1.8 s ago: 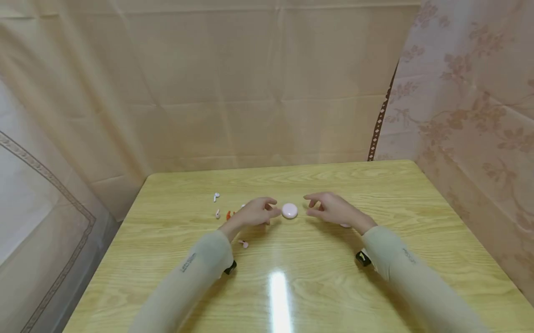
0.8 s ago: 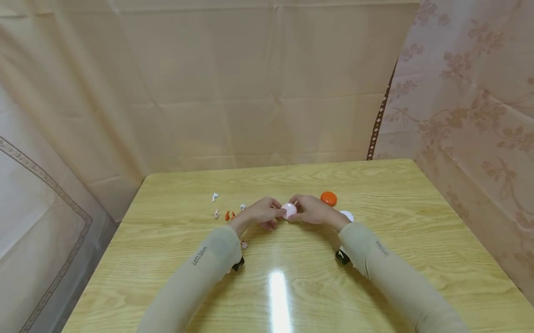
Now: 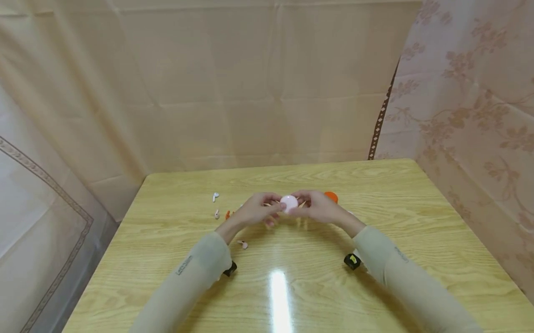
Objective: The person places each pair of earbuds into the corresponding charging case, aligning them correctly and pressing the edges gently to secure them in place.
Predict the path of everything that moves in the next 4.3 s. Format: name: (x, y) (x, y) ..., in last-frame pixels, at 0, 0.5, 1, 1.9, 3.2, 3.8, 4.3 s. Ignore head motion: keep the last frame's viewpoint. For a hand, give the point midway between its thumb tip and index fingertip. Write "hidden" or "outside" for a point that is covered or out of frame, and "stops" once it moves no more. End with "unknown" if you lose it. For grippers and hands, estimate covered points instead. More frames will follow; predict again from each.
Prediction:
left hand: (286, 205) (287, 204) (285, 203) (284, 198) (283, 193) (283, 195) (268, 196)

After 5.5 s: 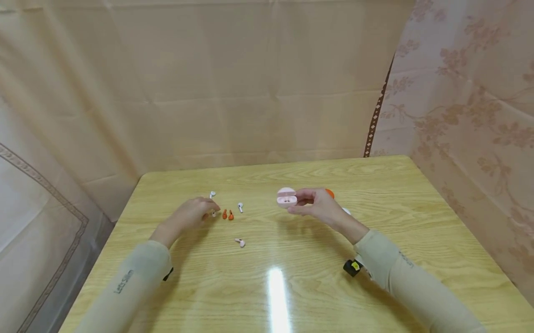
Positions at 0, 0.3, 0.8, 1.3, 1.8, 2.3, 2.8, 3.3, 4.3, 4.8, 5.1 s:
pink earbud: (214, 214) (214, 214) (214, 215) (214, 216) (215, 215) (216, 213) (227, 207) (240, 203) (264, 192) (267, 187) (268, 185)
left hand: (213, 212) (212, 214) (216, 216) (215, 217) (217, 217) (218, 216) (231, 208) (244, 204) (268, 195) (270, 189) (271, 187)

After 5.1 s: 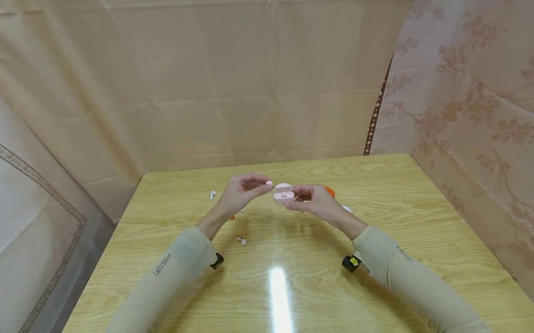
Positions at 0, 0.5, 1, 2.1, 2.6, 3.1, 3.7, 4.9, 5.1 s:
pink earbud: (269, 184) (272, 186) (276, 190) (278, 191) (277, 192) (276, 194) (276, 195) hidden hidden
left hand: (272, 186) (274, 189) (279, 193) (280, 194) (277, 195) (275, 196) (274, 196) (269, 200) (265, 204)

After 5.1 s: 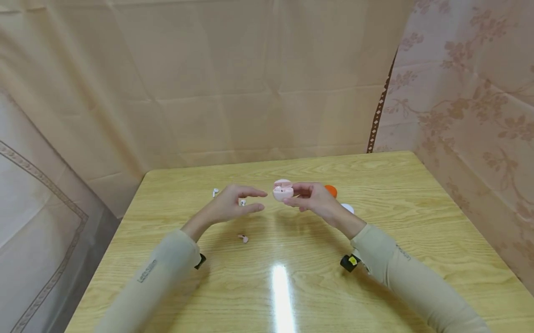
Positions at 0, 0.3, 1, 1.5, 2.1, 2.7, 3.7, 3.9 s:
pink earbud: (244, 239) (244, 239) (244, 239) (246, 239) (245, 239) (246, 234) (250, 214) (255, 212)
left hand: (266, 202) (261, 208) (249, 239) (248, 240) (247, 242) (249, 236) (253, 217) (258, 216)

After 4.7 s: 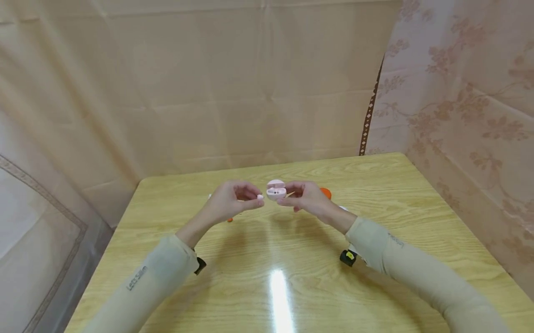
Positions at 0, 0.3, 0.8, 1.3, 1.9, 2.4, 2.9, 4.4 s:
pink earbud: (259, 197) (265, 193) (272, 189) (276, 188) stops
left hand: (264, 202) (268, 197) (276, 192) (279, 192) stops

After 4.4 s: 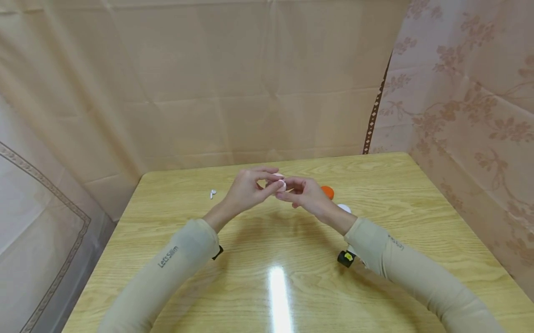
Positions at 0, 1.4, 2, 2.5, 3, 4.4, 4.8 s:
round pink charging case: (279, 187) (277, 187) (277, 187) (279, 183) (278, 183) (275, 178) (274, 174)
left hand: (283, 184) (280, 180) (279, 177) (279, 185) (276, 188) (273, 181) (274, 178)
right hand: (277, 190) (276, 188) (278, 187) (280, 185) (280, 185) (278, 178) (277, 174)

